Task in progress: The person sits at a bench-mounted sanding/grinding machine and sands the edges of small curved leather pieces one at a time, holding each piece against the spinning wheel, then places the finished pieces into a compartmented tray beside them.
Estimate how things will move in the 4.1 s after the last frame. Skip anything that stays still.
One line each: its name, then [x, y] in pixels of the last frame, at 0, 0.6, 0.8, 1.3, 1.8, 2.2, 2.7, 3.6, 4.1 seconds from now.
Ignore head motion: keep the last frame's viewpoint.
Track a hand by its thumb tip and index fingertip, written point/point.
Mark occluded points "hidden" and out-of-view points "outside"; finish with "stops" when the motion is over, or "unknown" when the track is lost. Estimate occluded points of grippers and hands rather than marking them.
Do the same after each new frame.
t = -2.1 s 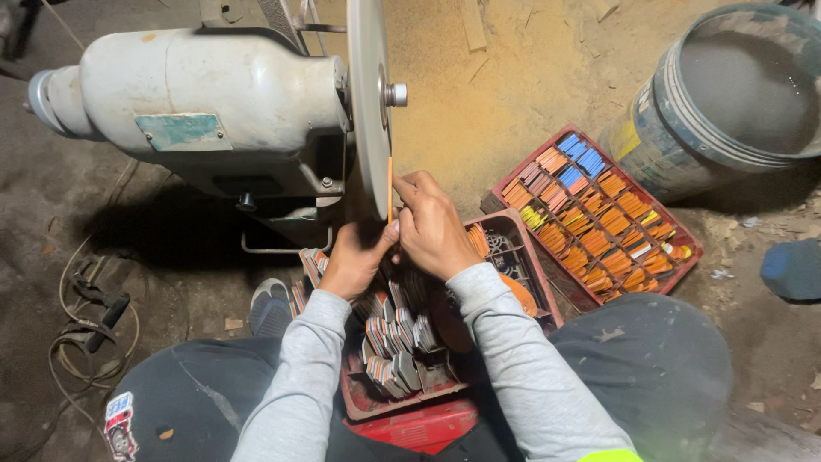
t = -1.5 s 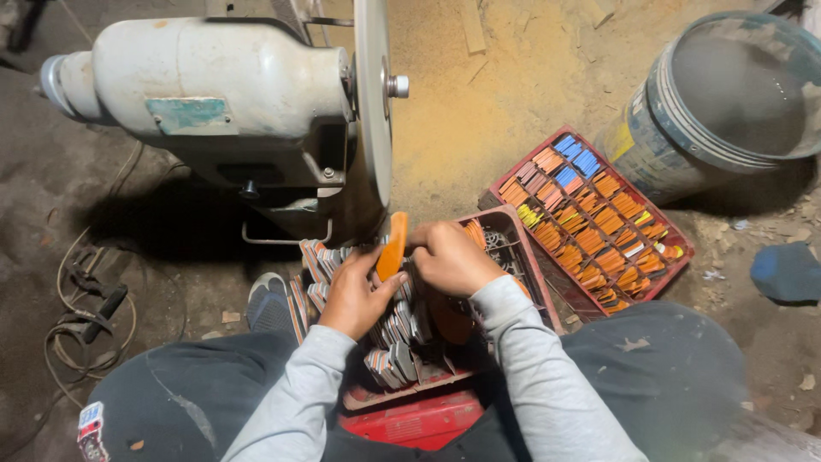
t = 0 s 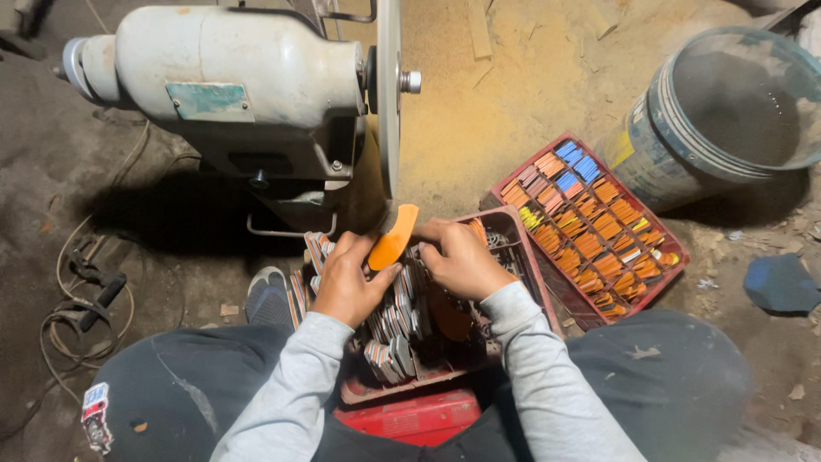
curved orange leather piece: [395, 237] [397, 202] [402, 234] [422, 242] [398, 183] [397, 174] [404, 226] [397, 193] [411, 225]
left hand: [396, 269]/[376, 236] [406, 239]/[409, 235] [409, 270]/[402, 251] [415, 266]/[390, 218] [410, 217]/[411, 218] [405, 206]/[410, 214] [403, 257]/[394, 248] [399, 227]/[402, 227] [413, 253]/[402, 238]
right hand: [427, 247]/[407, 231] [421, 215]/[399, 188] [416, 248]/[403, 226] [444, 238]/[435, 215] [424, 201]/[405, 179] [422, 194]/[400, 171] [427, 233]/[413, 231] [417, 209]/[400, 185] [432, 232]/[420, 221]

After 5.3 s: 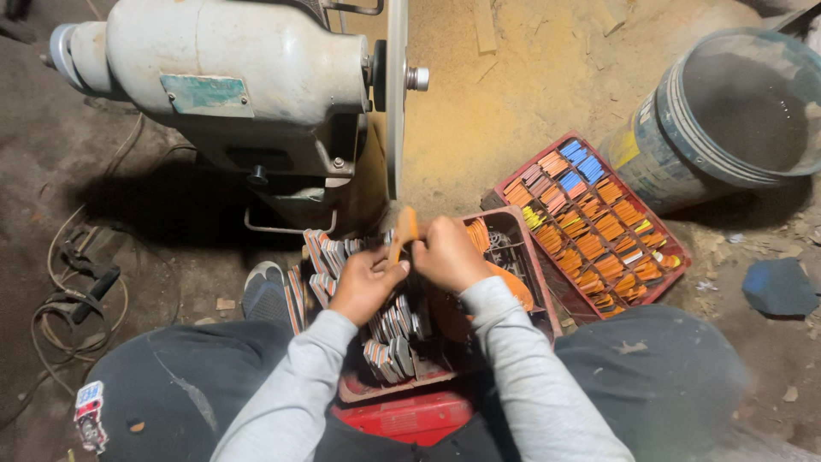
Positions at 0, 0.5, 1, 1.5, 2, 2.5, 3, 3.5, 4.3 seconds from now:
curved orange leather piece: [404, 232] [405, 181] [401, 187] [412, 220] [401, 195] [413, 248] [417, 209] [403, 175] [397, 244]
left hand: [411, 261]/[409, 244] [409, 218]/[412, 221] [406, 227]/[409, 229] [413, 250]/[404, 235] [404, 234]/[404, 235] [397, 258]/[394, 231] [418, 248]/[401, 218] [411, 211]/[412, 199] [388, 272]/[376, 235]
right hand: [420, 239]/[407, 229] [426, 196]/[412, 178] [421, 204]/[405, 183] [430, 224]/[420, 212] [420, 208]/[406, 193] [429, 250]/[425, 240] [419, 219]/[425, 202] [424, 192]/[406, 162] [431, 258]/[410, 246]

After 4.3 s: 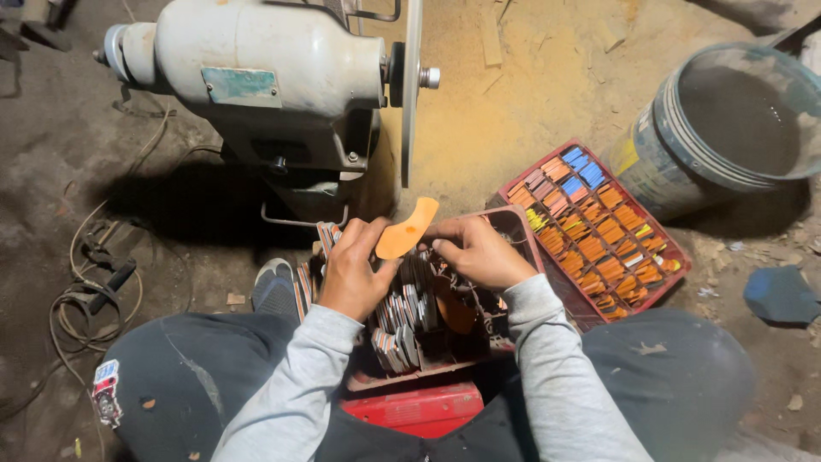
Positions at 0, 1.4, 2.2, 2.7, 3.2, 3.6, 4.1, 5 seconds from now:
curved orange leather piece: [407, 231] [497, 268] [508, 275] [516, 280] stops
curved orange leather piece: [455, 312] [455, 312] [455, 312] [445, 293] [463, 253] [425, 176] [419, 157] [419, 158]
left hand: [398, 258]/[388, 222] [431, 288]/[419, 273] [434, 294]/[420, 274] [431, 292]/[419, 273] [440, 283]/[443, 294] [419, 226]/[425, 214] [414, 210]/[416, 219] [414, 209]/[416, 215]
right hand: [438, 246]/[418, 236] [502, 280]/[519, 257] [470, 293]/[484, 267] [454, 319]/[457, 294] [464, 257]/[457, 249] [431, 203]/[424, 173] [429, 193]/[417, 160] [426, 195]/[414, 156]

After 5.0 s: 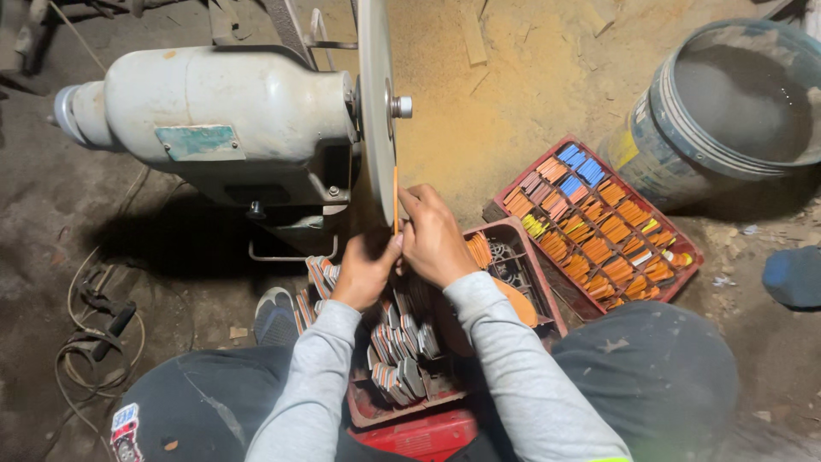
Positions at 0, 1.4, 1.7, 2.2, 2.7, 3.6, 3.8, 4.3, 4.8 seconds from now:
curved orange leather piece: [395, 199] [395, 201] [395, 225] [408, 250] [395, 202] [401, 221] [395, 199] [399, 245] [416, 277]
left hand: [403, 238]/[406, 242] [401, 238]/[408, 242] [398, 263]/[407, 251] [408, 284]/[400, 256] [401, 239]/[405, 246] [405, 258]/[407, 244] [404, 239]/[406, 232] [411, 282]/[411, 265] [420, 302]/[387, 259]
right hand: [413, 224]/[397, 184] [409, 218]/[395, 187] [409, 240]/[393, 207] [425, 245]/[417, 235] [408, 218]/[394, 193] [417, 234]/[403, 208] [416, 216]/[398, 180] [419, 256]/[398, 236] [446, 263]/[436, 242]

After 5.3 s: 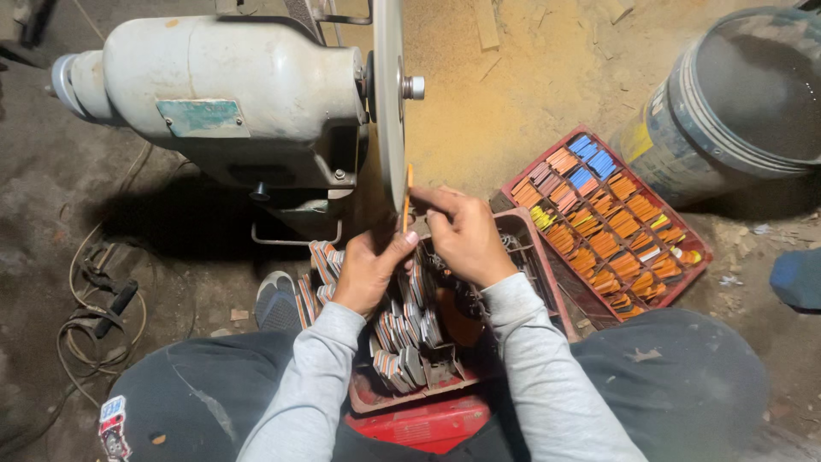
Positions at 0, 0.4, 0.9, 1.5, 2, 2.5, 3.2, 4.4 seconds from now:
curved orange leather piece: [408, 199] [403, 182] [403, 209] [407, 198] [404, 187] [410, 238] [404, 195] [405, 208]
left hand: [414, 236]/[412, 235] [410, 219]/[417, 216] [410, 248]/[415, 243] [412, 234]/[413, 235] [410, 219]/[413, 223] [412, 269]/[388, 239] [411, 226]/[416, 227] [412, 244]/[413, 239]
right hand: [436, 210]/[416, 189] [433, 201]/[406, 174] [431, 224]/[408, 203] [433, 213]/[417, 194] [428, 205]/[408, 182] [438, 244]/[436, 243] [426, 202]/[407, 182] [426, 209]/[408, 195]

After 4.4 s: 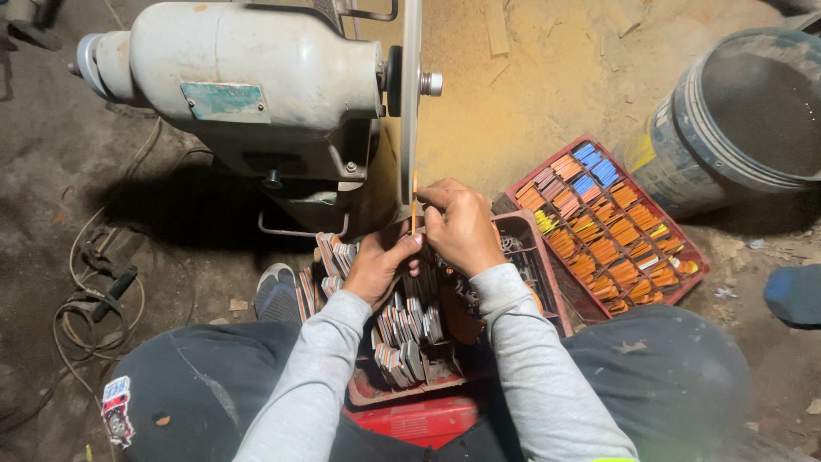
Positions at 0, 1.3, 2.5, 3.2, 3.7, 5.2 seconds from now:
curved orange leather piece: [414, 203] [419, 234] [415, 180] [415, 255] [428, 302] [498, 281]
left hand: [420, 239]/[421, 234] [418, 254]/[401, 219] [420, 217]/[424, 206] [392, 283]/[398, 256] [402, 332]/[405, 301] [438, 323]/[427, 299]
right hand: [435, 204]/[419, 190] [454, 217]/[436, 217] [435, 197]/[417, 166] [453, 262]/[430, 254] [468, 299]/[452, 257] [505, 293]/[516, 262]

